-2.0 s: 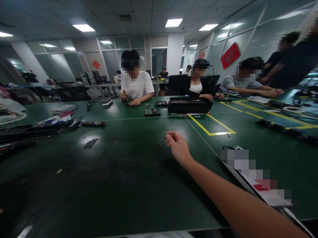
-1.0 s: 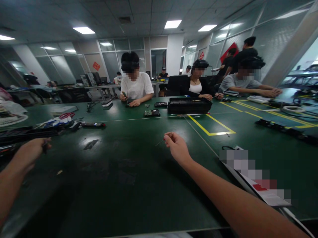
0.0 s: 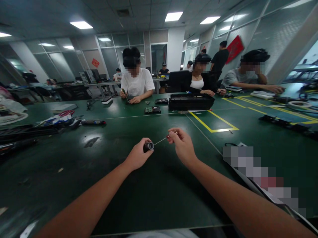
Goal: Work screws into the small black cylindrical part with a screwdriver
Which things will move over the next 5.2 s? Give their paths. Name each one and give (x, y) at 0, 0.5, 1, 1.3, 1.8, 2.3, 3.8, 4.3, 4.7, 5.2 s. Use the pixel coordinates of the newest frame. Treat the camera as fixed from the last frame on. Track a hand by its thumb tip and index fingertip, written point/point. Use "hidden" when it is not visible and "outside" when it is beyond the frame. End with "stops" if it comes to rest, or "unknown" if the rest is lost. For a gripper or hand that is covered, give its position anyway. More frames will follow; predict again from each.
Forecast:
right hand: (170, 132)/(168, 133) (165, 135)/(164, 137) (165, 134)/(164, 137) (164, 134)/(164, 136) (163, 135)/(168, 147) (161, 142)/(161, 142) (163, 139)/(163, 136) (172, 129)/(171, 134) (167, 133)/(165, 136) (163, 140)/(162, 139)

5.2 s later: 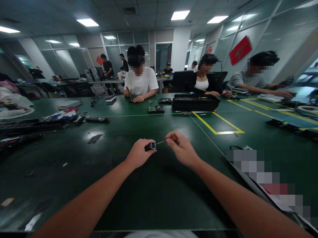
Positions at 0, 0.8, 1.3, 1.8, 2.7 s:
small thin screwdriver: (166, 140) (167, 141) (172, 137) (173, 133) (172, 133)
black cylindrical part with silver rim: (151, 146) (151, 146) (152, 146) (148, 139) (154, 144)
left hand: (155, 150)/(156, 143) (155, 150)/(156, 143) (157, 150)/(156, 142) (152, 143)/(152, 135) (158, 147)/(158, 145)
right hand: (167, 139)/(166, 139) (169, 136)/(167, 133) (177, 129)/(176, 133) (178, 129)/(175, 129) (176, 129)/(173, 131)

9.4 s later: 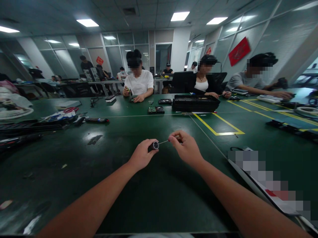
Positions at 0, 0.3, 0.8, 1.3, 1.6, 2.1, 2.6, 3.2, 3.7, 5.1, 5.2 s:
black cylindrical part with silver rim: (154, 146) (154, 146) (154, 147) (153, 145) (154, 142) (155, 144) (154, 144) (153, 145) (153, 145) (152, 143) (149, 141)
left hand: (157, 150)/(159, 143) (157, 150)/(159, 143) (157, 151)/(160, 144) (156, 149)/(158, 142) (156, 147)/(159, 139) (158, 149)/(159, 141) (157, 149)/(159, 140) (156, 149)/(158, 141) (157, 150)/(159, 141) (155, 147)/(156, 141) (153, 143)/(153, 139)
right hand: (170, 137)/(170, 139) (173, 134)/(168, 137) (171, 136)/(168, 138) (171, 137)/(170, 134) (180, 128)/(178, 134) (175, 131)/(173, 135) (173, 131)/(175, 141) (172, 134)/(168, 136) (173, 135)/(171, 133) (177, 132)/(176, 134) (177, 132)/(175, 133)

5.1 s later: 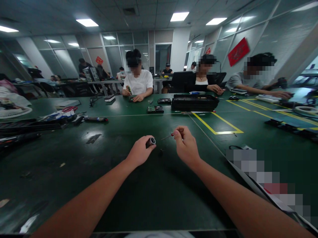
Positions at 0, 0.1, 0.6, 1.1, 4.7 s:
small thin screwdriver: (171, 135) (172, 134) (171, 135) (170, 136) (165, 141)
black cylindrical part with silver rim: (151, 141) (148, 139) (154, 151) (159, 155) hidden
left hand: (154, 145)/(155, 139) (152, 142)/(152, 137) (160, 152)/(160, 150) (163, 156)/(165, 154) (60, 136)/(63, 132)
right hand: (176, 131)/(174, 132) (176, 131)/(174, 132) (175, 131)/(173, 132) (174, 132)/(172, 134) (167, 135)/(165, 137)

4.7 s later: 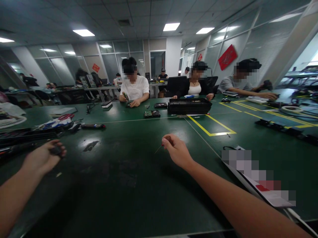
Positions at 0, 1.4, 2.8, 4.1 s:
black cylindrical part with silver rim: (57, 151) (147, 150) stops
left hand: (56, 145)/(59, 141) (152, 154)/(153, 144) stops

